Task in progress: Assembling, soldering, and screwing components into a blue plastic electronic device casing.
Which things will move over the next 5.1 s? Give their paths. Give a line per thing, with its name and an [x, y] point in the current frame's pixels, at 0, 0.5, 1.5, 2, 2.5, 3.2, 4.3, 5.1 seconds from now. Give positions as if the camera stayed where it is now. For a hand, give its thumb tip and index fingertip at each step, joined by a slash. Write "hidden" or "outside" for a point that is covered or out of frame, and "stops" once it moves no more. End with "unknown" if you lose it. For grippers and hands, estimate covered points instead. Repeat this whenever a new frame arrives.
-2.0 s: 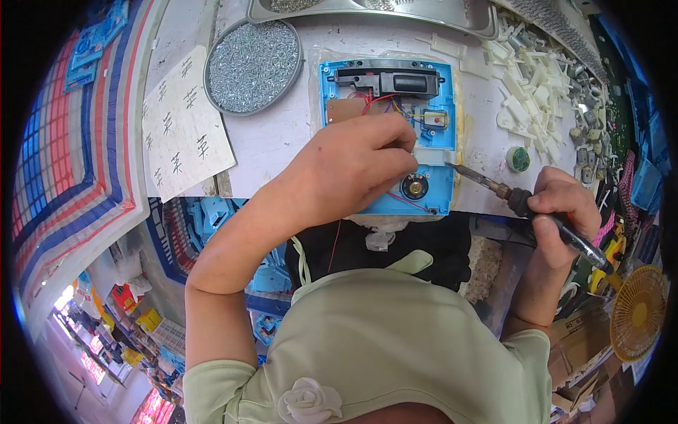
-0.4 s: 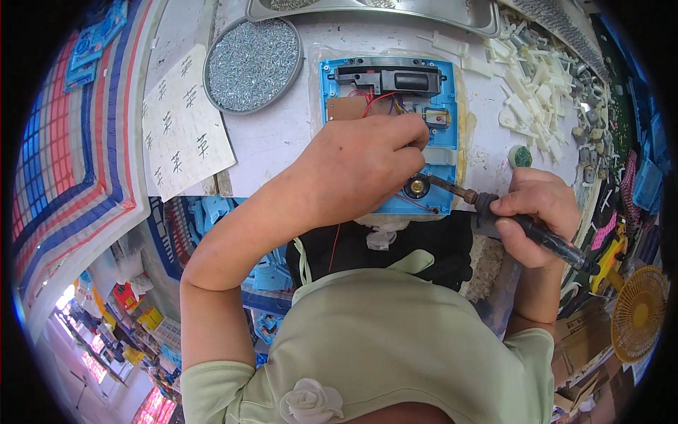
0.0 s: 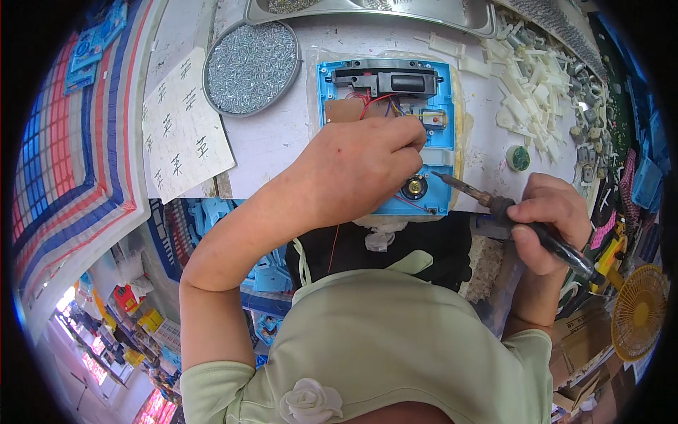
black soldering iron: [519, 217] [627, 260] [629, 219] stops
left hand: [398, 171]/[405, 167] [384, 172]/[396, 163] [385, 178]/[404, 154] [362, 170]/[372, 156] [391, 187]/[408, 167] [394, 202]/[409, 167] [418, 131]/[429, 117] [411, 120]/[420, 109]
right hand: [512, 228]/[516, 209] [629, 278]/[630, 268] [479, 203]/[492, 188] [420, 200]/[434, 183] [418, 197]/[430, 184] [438, 186]/[449, 177] [447, 119]/[463, 123] unknown

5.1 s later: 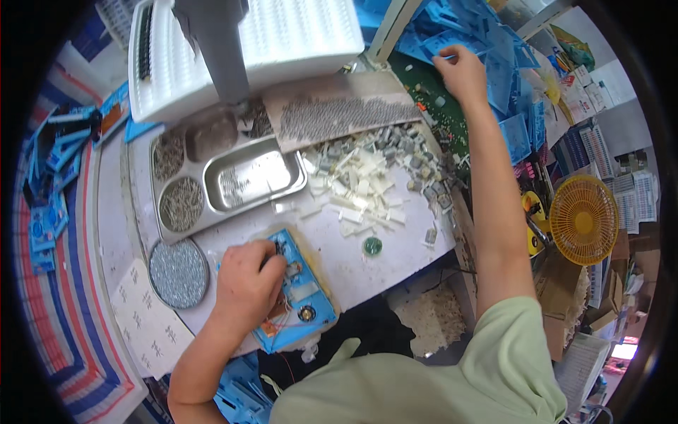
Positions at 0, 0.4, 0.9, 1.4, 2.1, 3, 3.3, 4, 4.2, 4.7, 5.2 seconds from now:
blue plastic back cover: hidden [452, 50] [505, 45] [246, 255] [275, 285] [270, 292] stops
left hand: [281, 274]/[280, 266] [276, 282]/[280, 268] [286, 249]/[295, 236] [256, 295]/[246, 251] [269, 302]/[227, 266] [180, 282]/[173, 277] [177, 277]/[173, 274] [234, 277]/[225, 284] [237, 277]/[228, 286] [185, 272]/[176, 278] [164, 268]/[161, 268]
right hand: [434, 59]/[442, 53] [447, 54]/[458, 54] [511, 54]/[518, 56] [291, 330]/[272, 329] [326, 299]/[319, 262] [284, 289]/[279, 275] [188, 262]/[185, 256] [279, 226]/[284, 223] [281, 229]/[284, 223] [215, 237]/[210, 230] [177, 252]/[178, 244]

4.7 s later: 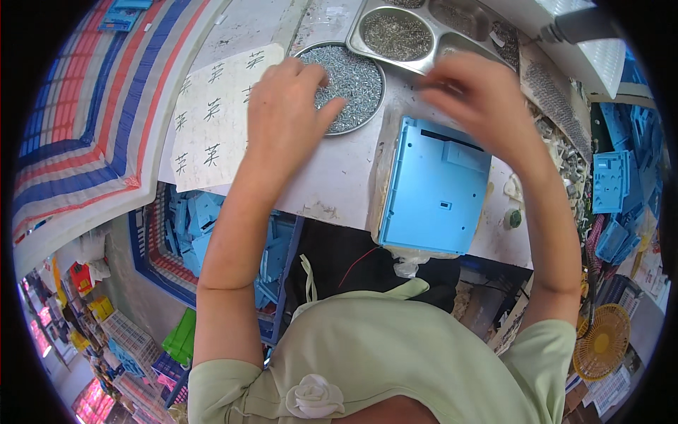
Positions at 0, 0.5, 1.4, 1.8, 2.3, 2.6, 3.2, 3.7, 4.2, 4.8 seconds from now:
grey electric screwdriver: [583, 25] [583, 25] [583, 25] hidden hidden hidden [572, 270] [584, 284] [584, 285] [577, 314]
left hand: [345, 95]/[325, 93] [312, 74]/[306, 72] [347, 123]/[329, 127] [366, 162]/[350, 163] [374, 198]/[370, 195] [422, 228]/[420, 224] [434, 236]/[431, 232] [453, 240]/[452, 233] [454, 237]/[453, 227] [454, 267]/[461, 259]
right hand: [430, 93]/[430, 82] [346, 70]/[351, 64] [488, 190]/[488, 189] [469, 229]/[477, 222] [455, 234]/[468, 212] unknown

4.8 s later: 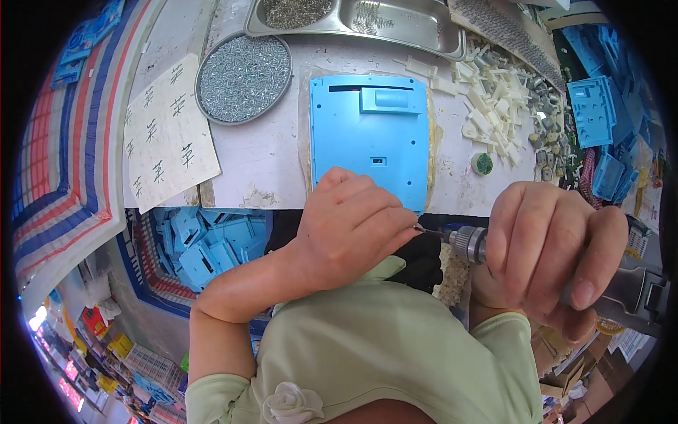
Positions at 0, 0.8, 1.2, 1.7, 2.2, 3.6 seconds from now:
grey electric screwdriver: [572, 270] [577, 276] [565, 285] [554, 287] [524, 288] outside
left hand: [408, 230]/[410, 220] [399, 223]/[405, 211] [394, 229]/[395, 218] [370, 178]/[364, 171] [383, 186]/[371, 183] [387, 194]/[388, 179]
right hand: [557, 368]/[579, 301] [561, 360]/[579, 286] [547, 363]/[560, 285] [496, 303]/[514, 257] [469, 316]/[483, 270] [551, 70]/[516, 30]

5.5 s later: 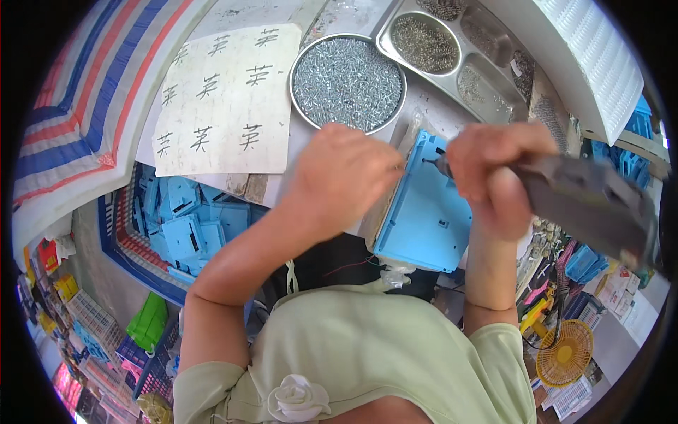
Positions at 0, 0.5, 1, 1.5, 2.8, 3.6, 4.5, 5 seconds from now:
blue plastic back cover: [426, 204] [426, 204] [426, 204] [426, 204] [426, 204] [426, 204] [328, 184] hidden
grey electric screwdriver: [551, 193] [527, 316] [505, 341] [506, 344] [465, 366] [578, 292] [594, 323] [618, 256]
left hand: [392, 173]/[393, 164] [393, 211]/[400, 205] [391, 222]/[393, 213] [380, 215]/[379, 213] [371, 238]/[389, 216] [432, 240]/[456, 229] [268, 200]/[245, 177] [185, 183]/[143, 173]
right hand: [515, 194]/[511, 168] [532, 339]/[532, 281] [524, 349]/[522, 301] [520, 353]/[517, 296] [448, 366]/[458, 320] [559, 267]/[563, 247] [594, 317]/[597, 291] [606, 241]/[603, 211]

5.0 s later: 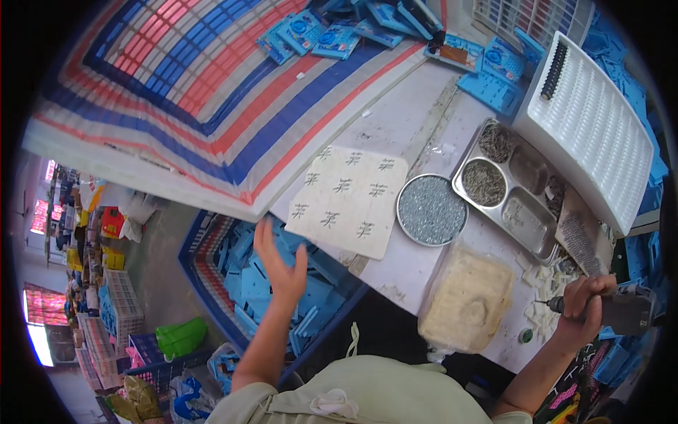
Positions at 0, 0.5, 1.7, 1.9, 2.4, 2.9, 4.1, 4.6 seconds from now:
grey electric screwdriver: [606, 310] [615, 297] [587, 231] [587, 231] [587, 231] [587, 231] [587, 231] hidden
blue casing with circuit board: [454, 52] [444, 51] [471, 304] [468, 301] stops
left hand: [298, 246]/[270, 224] [451, 57]/[449, 61] [435, 298]/[451, 268] [434, 294]/[448, 269] [441, 359]/[455, 355] [402, 348]/[401, 347] [414, 336]/[423, 329] [415, 331]/[424, 325]
right hand: [596, 302]/[595, 283] [594, 300]/[601, 279] [498, 304]/[514, 282] [495, 300]/[511, 277] [456, 365]/[464, 345] [422, 341]/[430, 330] [582, 101]/[581, 99] [473, 327]/[474, 320]

